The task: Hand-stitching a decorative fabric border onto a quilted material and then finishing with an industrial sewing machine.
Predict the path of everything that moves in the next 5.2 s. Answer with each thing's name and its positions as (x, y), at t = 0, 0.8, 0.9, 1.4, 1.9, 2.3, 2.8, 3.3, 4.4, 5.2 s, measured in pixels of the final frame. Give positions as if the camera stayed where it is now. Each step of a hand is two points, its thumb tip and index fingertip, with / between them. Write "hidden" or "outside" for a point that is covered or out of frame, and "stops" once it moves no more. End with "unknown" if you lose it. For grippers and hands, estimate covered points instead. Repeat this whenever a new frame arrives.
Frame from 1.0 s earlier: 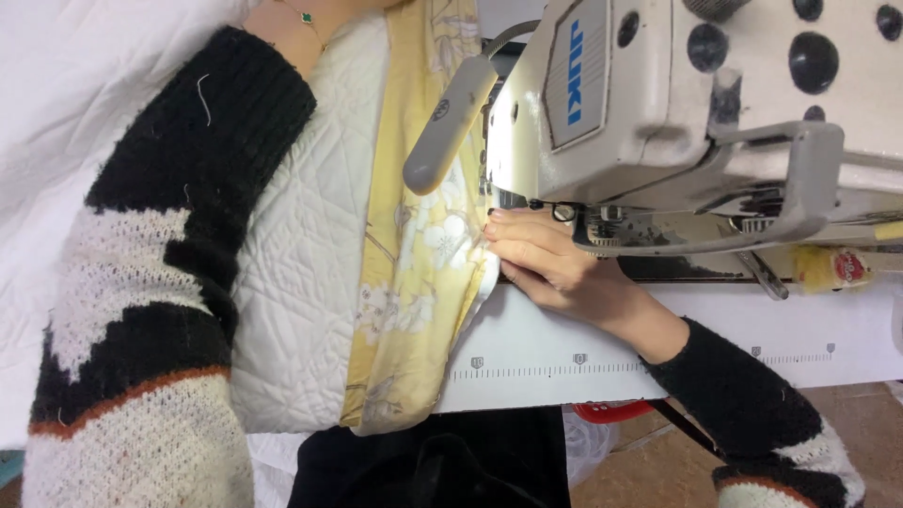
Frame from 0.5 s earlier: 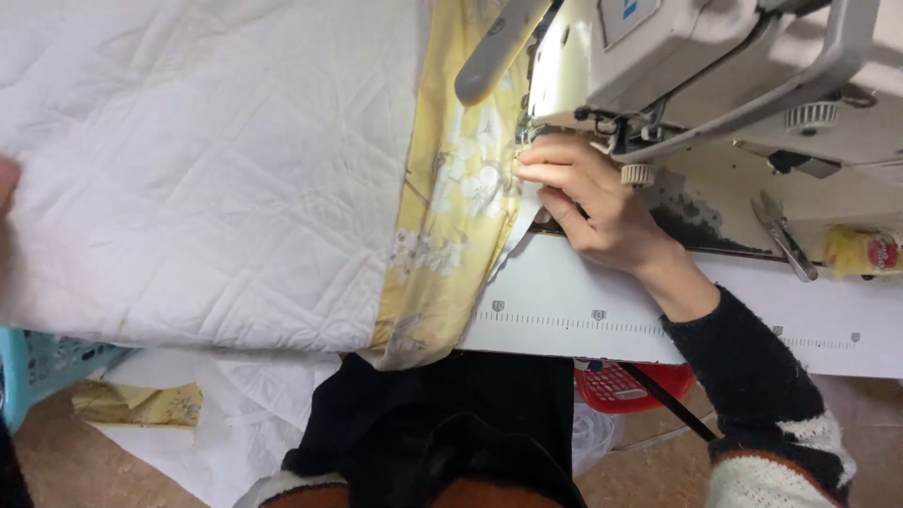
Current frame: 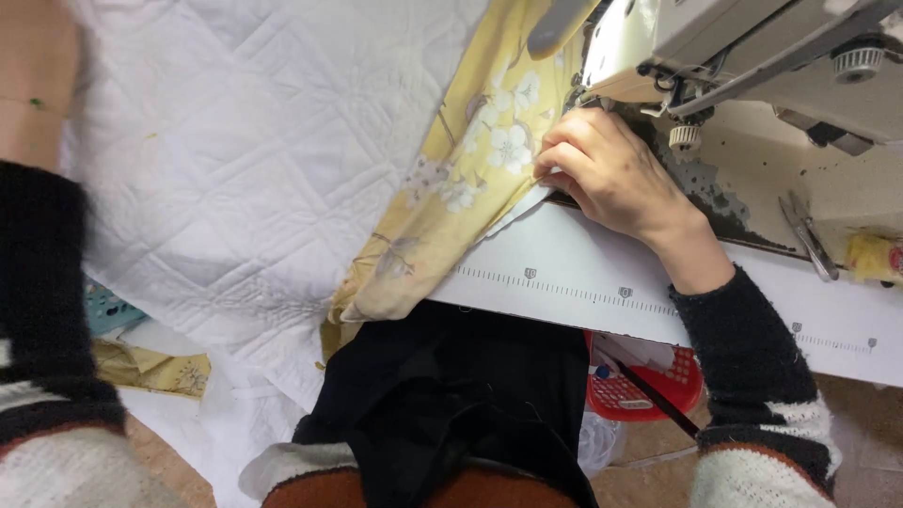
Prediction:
yellow floral fabric border: (466, 162) (430, 140) (415, 193) (320, 240) (326, 278) (321, 296) (361, 264) (358, 253) (484, 113) (487, 101)
white quilted fabric: (254, 155) (247, 268) (208, 306) (368, 314) (408, 308) (145, 327) (181, 272) (157, 208) (288, 24) (307, 23)
right hand: (538, 175)/(545, 168) (573, 123)/(581, 129) (583, 122)/(590, 130) (577, 121)/(584, 127) (550, 156)/(562, 133) (531, 166)/(533, 148) (534, 162)/(545, 153) (524, 178)/(529, 157) (562, 170)/(566, 180) (569, 189)/(570, 191)

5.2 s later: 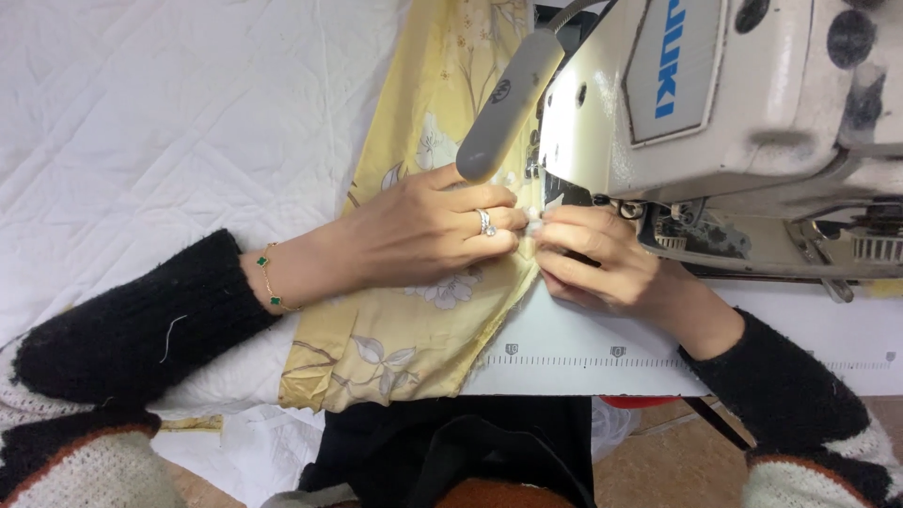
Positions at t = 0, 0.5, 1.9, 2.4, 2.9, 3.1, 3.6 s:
yellow floral fabric border: (430, 176) (429, 177) (419, 202) (412, 202) (412, 199) (408, 194) (382, 196)
white quilted fabric: (190, 141) (209, 134) (133, 199) (128, 199) (127, 197) (117, 200) (65, 162)
left hand: (510, 252)/(501, 236) (489, 246)/(527, 217) (334, 205)/(289, 233) (326, 200)/(287, 226) (333, 195)/(298, 223) (321, 181)/(317, 221) (316, 93)/(289, 118)
right hand: (538, 264)/(540, 262) (530, 266)/(531, 259) (539, 210)/(536, 208) (542, 206)/(534, 198) (539, 207)/(523, 194) (530, 214)/(522, 192) (478, 251)/(489, 239)

